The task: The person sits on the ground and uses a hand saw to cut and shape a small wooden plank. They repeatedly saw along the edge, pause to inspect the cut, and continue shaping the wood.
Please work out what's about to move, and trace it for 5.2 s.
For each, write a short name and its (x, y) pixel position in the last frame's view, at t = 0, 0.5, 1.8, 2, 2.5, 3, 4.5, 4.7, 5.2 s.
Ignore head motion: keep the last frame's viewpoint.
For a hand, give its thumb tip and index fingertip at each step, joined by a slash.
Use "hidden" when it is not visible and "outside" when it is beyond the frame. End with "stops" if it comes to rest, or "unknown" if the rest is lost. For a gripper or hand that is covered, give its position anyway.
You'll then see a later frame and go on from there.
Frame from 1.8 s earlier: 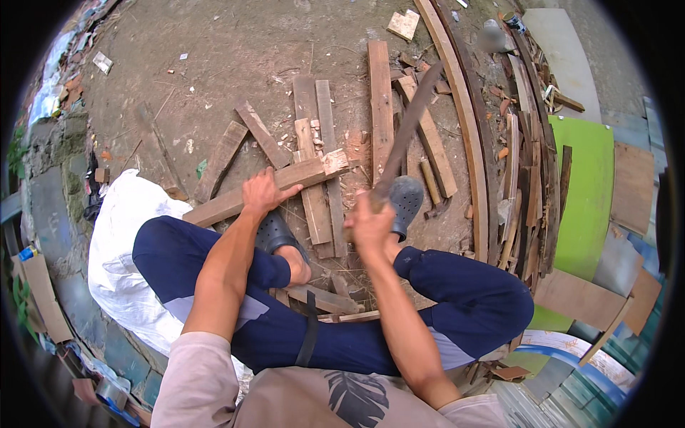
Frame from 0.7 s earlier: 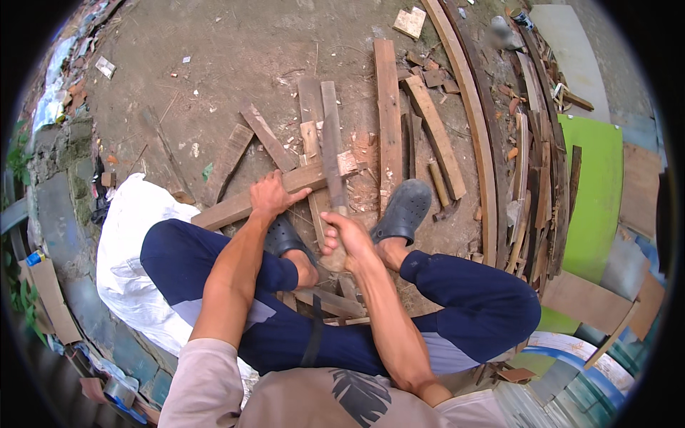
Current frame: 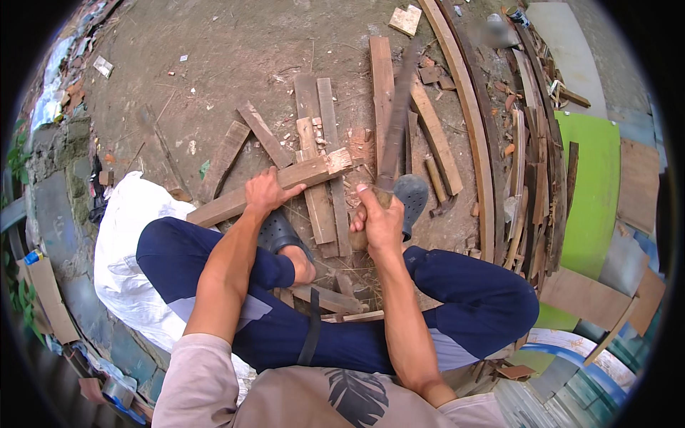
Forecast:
machete with wooden handle: (393, 150) (393, 167) (361, 175) (341, 191) (398, 158) (394, 156) (336, 184) (383, 164) (392, 163)
right hand: (355, 191)/(360, 202) (348, 202)/(352, 211) (347, 207)/(352, 213) (344, 211)/(347, 217) (367, 192)/(371, 202) (362, 190)/(363, 200) (325, 193)/(329, 201) (354, 190)/(358, 199) (356, 202)/(361, 213)

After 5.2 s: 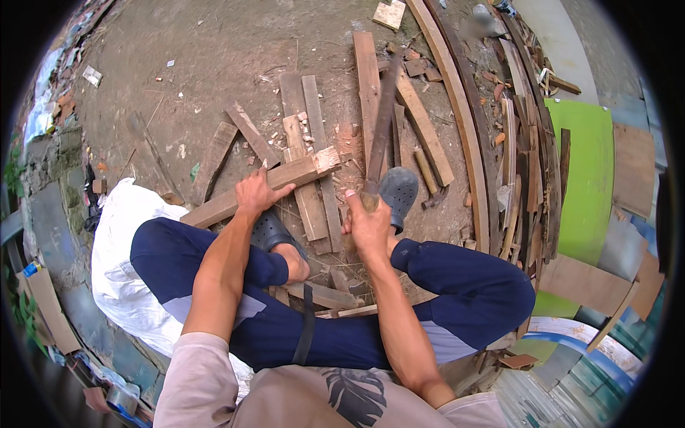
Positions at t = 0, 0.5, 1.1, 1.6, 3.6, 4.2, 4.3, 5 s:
machete with wooden handle: (377, 155) (331, 192) (371, 157) (352, 191) (333, 201) (361, 166) (381, 155) (369, 154)
right hand: (343, 196)/(349, 207) (329, 222)/(337, 228) (342, 205)/(348, 212) (336, 210)/(343, 220) (335, 219)/(341, 229) (340, 199)/(345, 211) (342, 196)/(349, 209) (344, 189)/(349, 199)

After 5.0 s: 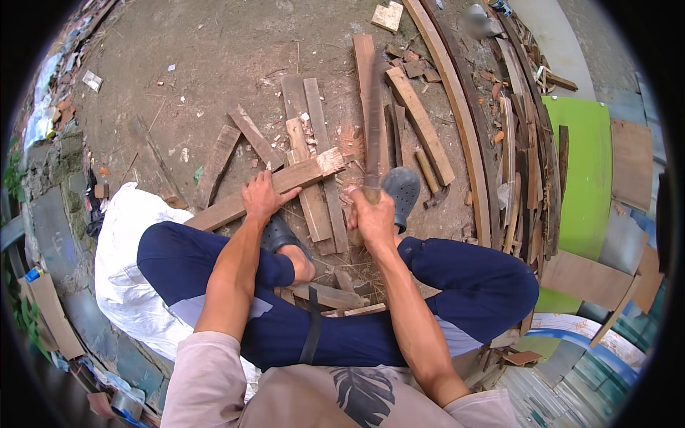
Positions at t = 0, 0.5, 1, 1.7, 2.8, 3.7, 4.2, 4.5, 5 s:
machete with wooden handle: (372, 155) (352, 177) (336, 175) (334, 177) (333, 180) (383, 148) (362, 171) (391, 148) (345, 193)
right hand: (349, 189)/(354, 200) (336, 207)/(341, 214) (333, 211)/(342, 218) (333, 215)/(338, 222) (329, 214)/(335, 220) (350, 188)/(358, 195) (333, 206)/(343, 215) (361, 173)/(369, 185) (333, 216)/(340, 223)

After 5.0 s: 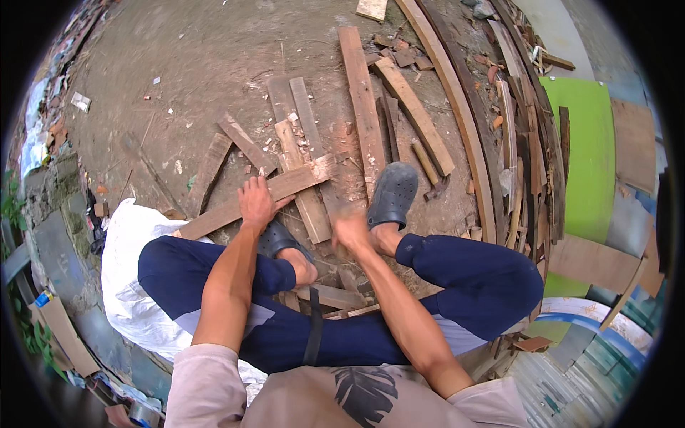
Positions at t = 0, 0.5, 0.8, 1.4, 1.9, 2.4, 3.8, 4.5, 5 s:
machete with wooden handle: (338, 193) (329, 187) (325, 191) (370, 153) (332, 192) (319, 195) (402, 209) (366, 214) (334, 185)
left hand: (292, 198)/(263, 183) (288, 199)/(258, 183) (287, 201)/(257, 181) (286, 201)/(258, 178) (284, 203)/(258, 180) (282, 204)/(256, 179) (305, 156)/(297, 154) (285, 147)/(278, 153) (293, 199)/(264, 170)
right hand: (328, 217)/(335, 224) (324, 218)/(327, 224) (319, 225)/(325, 229) (343, 189)/(347, 198) (323, 219)/(327, 223) (312, 227)/(314, 231) (380, 240)/(385, 245) (357, 256)/(362, 262) (332, 224)/(345, 223)

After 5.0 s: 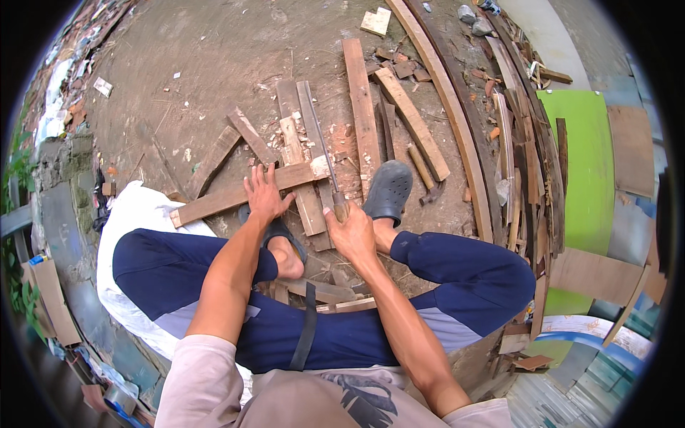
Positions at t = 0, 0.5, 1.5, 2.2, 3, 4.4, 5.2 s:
machete with wooden handle: (331, 173) (335, 185) (318, 194) (384, 190) (375, 195) (339, 170) (328, 181)
left hand: (294, 194)/(269, 164) (290, 192)/(271, 167) (287, 191)/(266, 165) (309, 178)/(309, 169) (299, 187)/(276, 159) (284, 187)/(255, 180) (288, 194)/(261, 183)
right hand: (327, 210)/(340, 212) (322, 217)/(331, 219) (320, 233)/(335, 230) (376, 244)/(384, 243) (367, 246)/(375, 241) (331, 205)/(339, 207) (325, 214)/(329, 220)

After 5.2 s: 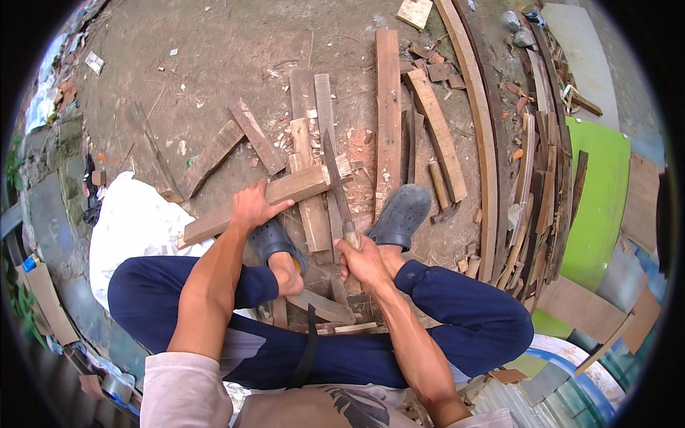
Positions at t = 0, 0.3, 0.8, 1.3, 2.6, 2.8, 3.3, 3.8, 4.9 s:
machete with wooden handle: (340, 201) (370, 185) (341, 206) (377, 184) (332, 208) (394, 169) (330, 209) (352, 191) (384, 176)
right hand: (334, 240)/(337, 245) (346, 227)/(350, 226) (332, 239)/(337, 245) (352, 219)/(358, 225) (324, 237)/(330, 242) (355, 212)/(360, 219) (318, 239)/(322, 246) (334, 229)/(341, 234) (341, 228)/(346, 232)

